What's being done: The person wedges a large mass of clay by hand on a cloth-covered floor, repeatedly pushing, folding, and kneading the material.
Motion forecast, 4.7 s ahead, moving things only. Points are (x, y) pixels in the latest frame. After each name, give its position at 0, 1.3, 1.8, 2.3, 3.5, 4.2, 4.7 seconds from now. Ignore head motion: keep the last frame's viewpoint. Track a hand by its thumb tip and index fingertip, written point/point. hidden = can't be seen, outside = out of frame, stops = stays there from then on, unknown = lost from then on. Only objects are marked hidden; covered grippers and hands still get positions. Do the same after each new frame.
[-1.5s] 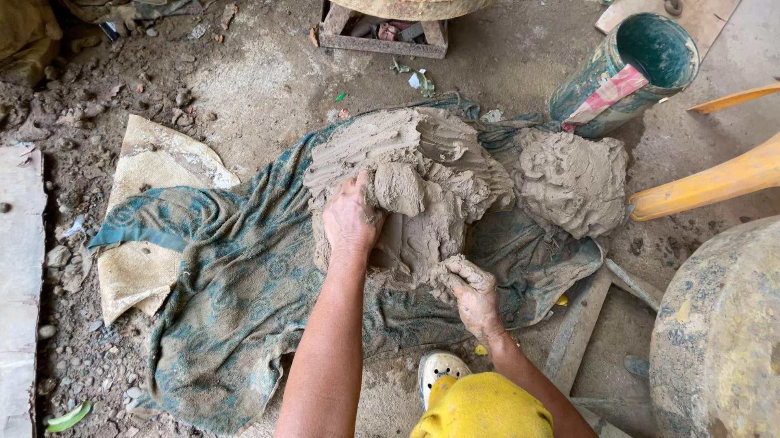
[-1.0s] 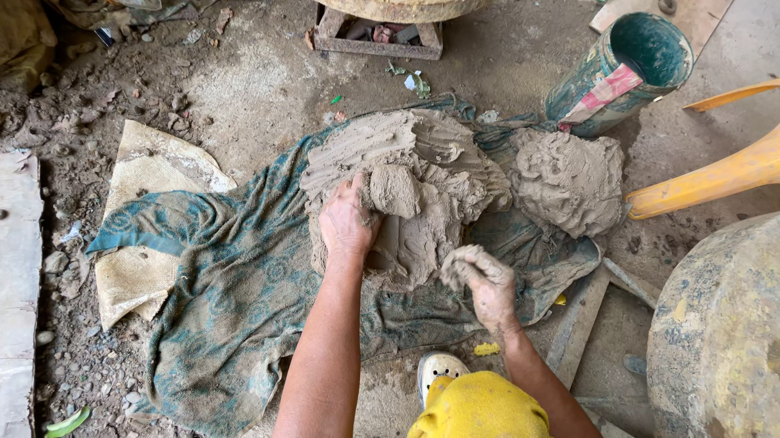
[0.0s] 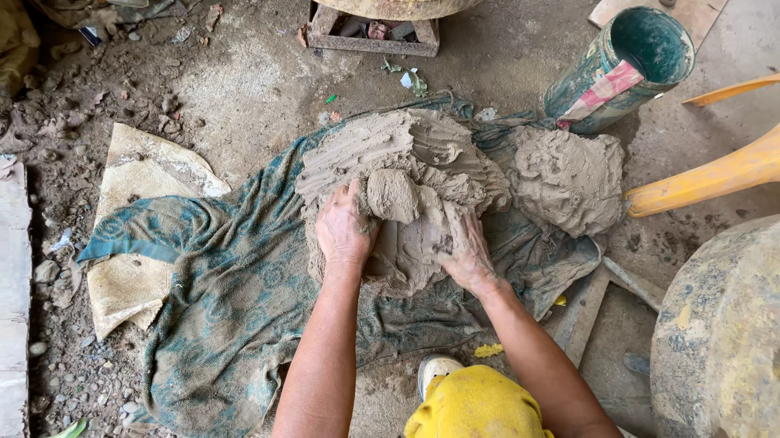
right hand: (424, 259)/(451, 204) (415, 292)/(419, 279) (387, 277)/(400, 249) (410, 276)/(419, 260) (414, 312)/(409, 306) (412, 287)/(423, 276) (385, 185)/(383, 172)

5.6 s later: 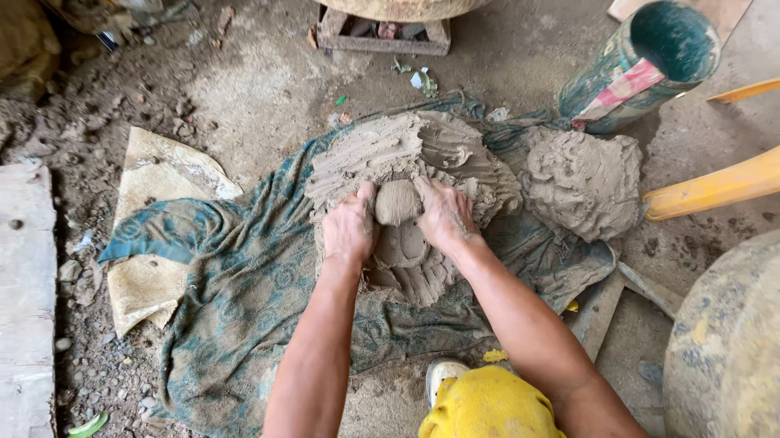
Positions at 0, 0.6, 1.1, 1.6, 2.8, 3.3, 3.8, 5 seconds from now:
left hand: (356, 219)/(366, 191) (375, 215)/(364, 187) (376, 224)/(357, 190) (374, 228)/(356, 191) (357, 242)/(364, 225) (383, 233)/(356, 193) (377, 213)/(363, 197) (371, 218)/(355, 194)
right hand: (423, 215)/(421, 182) (407, 258)/(403, 259) (415, 278)/(419, 281) unknown

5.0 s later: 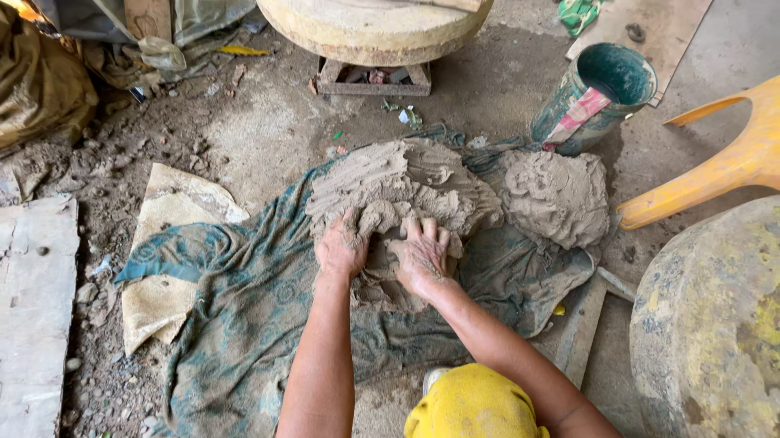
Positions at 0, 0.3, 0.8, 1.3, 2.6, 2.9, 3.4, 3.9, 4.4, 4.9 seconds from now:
large lump of gray clay: (390, 248) (388, 251) (396, 248) (389, 254) (379, 261) (392, 294) (397, 238) (389, 250) (388, 242) (388, 228)
left hand: (367, 226)/(353, 207) (368, 227)/(357, 206) (366, 230)/(356, 210) (388, 250)/(368, 221) (356, 287)/(322, 268) (367, 311)/(326, 298) (388, 242)/(393, 205) (397, 259)/(328, 203) (370, 267)/(344, 224) (375, 261)/(340, 210)
right hand: (408, 262)/(392, 253) (409, 267)/(406, 257) (531, 153)/(536, 104) (377, 229)/(385, 202) (401, 230)/(388, 207) (405, 279)/(401, 274) (444, 274)/(453, 230) (420, 254)/(426, 191) (406, 254)/(421, 204) (426, 245)/(424, 191)

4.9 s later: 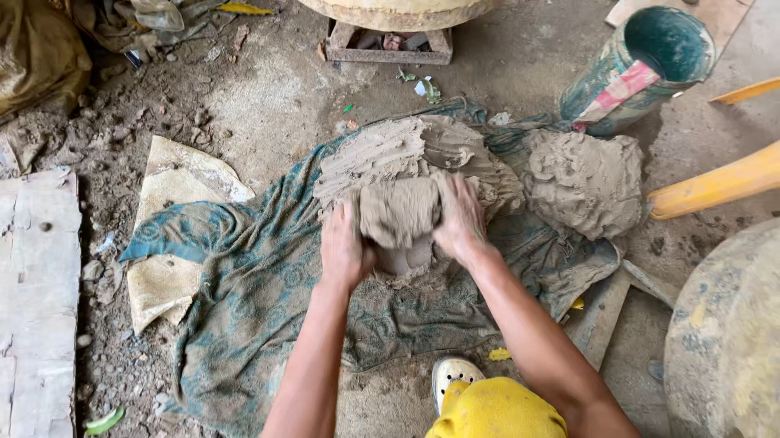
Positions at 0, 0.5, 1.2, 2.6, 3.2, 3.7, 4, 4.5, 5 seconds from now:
large lump of gray clay: (400, 217) (407, 243) (400, 216) (396, 215) (398, 215) (401, 215) (399, 216) (407, 218) (404, 221)
left hand: (385, 252)/(349, 196) (385, 282)/(368, 235) (374, 235)/(350, 181) (363, 195)/(354, 184) stops
right hand: (440, 234)/(440, 176) (408, 266)/(441, 214) (433, 229)/(473, 166) (394, 214)/(393, 204) (396, 254)/(384, 244) (407, 255)/(378, 237) (414, 271)/(389, 262) (640, 181)/(616, 104) (383, 143)/(397, 112)

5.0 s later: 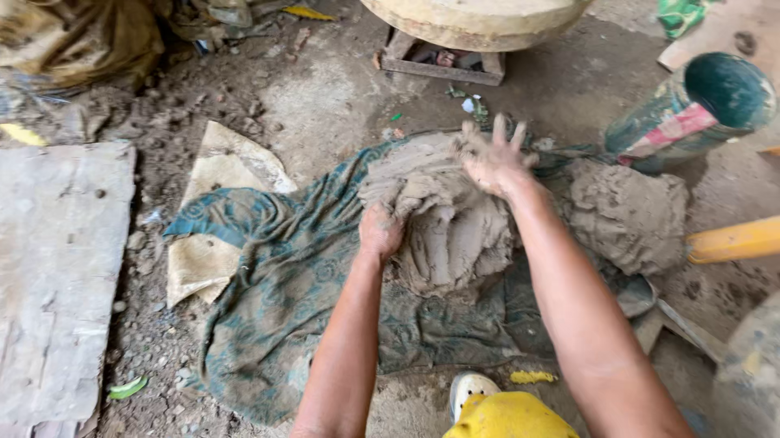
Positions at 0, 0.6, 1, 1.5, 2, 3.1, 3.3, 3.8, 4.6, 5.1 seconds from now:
large lump of gray clay: (447, 229) (452, 271) (441, 223) (455, 287) (444, 230) (439, 225) (442, 231) (443, 251) (435, 255) (440, 276)
left hand: (412, 204)/(401, 184) (453, 319)/(422, 239) (403, 240)/(400, 208) (447, 321)/(410, 250) (405, 230)/(411, 210) (403, 225)/(413, 197) (432, 250)/(415, 202) (411, 250)/(421, 232) (432, 296)/(368, 259) (408, 292)/(375, 275)
right hand: (442, 149)/(456, 123) (460, 308)/(487, 248) (477, 228)/(479, 188) (464, 321)/(488, 255) (473, 235)/(472, 199) (473, 218)/(459, 188) (463, 245)/(462, 198) (459, 252)/(452, 227) (469, 236)/(452, 207) (461, 271)/(467, 251)

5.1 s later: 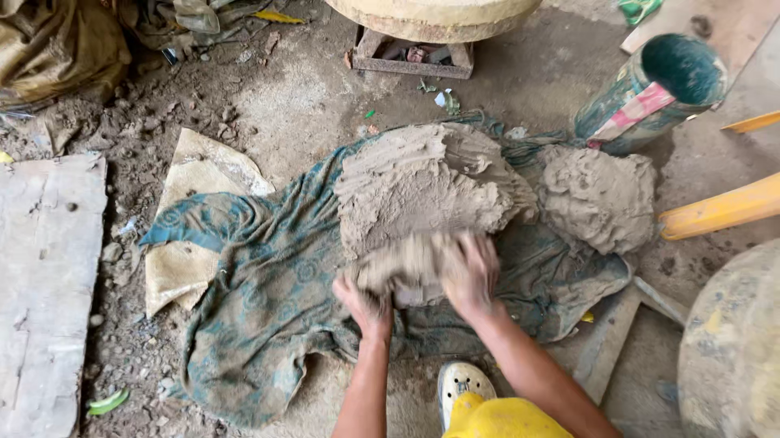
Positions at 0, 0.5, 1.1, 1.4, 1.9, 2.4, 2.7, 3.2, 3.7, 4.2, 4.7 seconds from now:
large lump of gray clay: (417, 263) (439, 235) (436, 234) (431, 256) (423, 208) (431, 266) (431, 231) (432, 225) (434, 232) (435, 212) (429, 252)
left hand: (388, 281)/(354, 267) (428, 231)/(443, 201) (432, 190)/(361, 155) (438, 298)/(386, 235) (377, 216)/(374, 177) (435, 312)/(398, 243) (396, 256)/(395, 212) (429, 272)/(393, 204) (397, 232)/(409, 207) (402, 215)/(408, 186) (402, 256)/(423, 233)
right hand: (437, 256)/(441, 236) (490, 280)/(502, 231) (466, 228)/(480, 176) (442, 278)/(472, 218) (460, 211)/(468, 166) (441, 302)/(473, 245) (441, 243)/(468, 203) (450, 260)/(475, 204) (457, 251)/(457, 206) (458, 226)/(466, 178) (450, 269)/(445, 239)

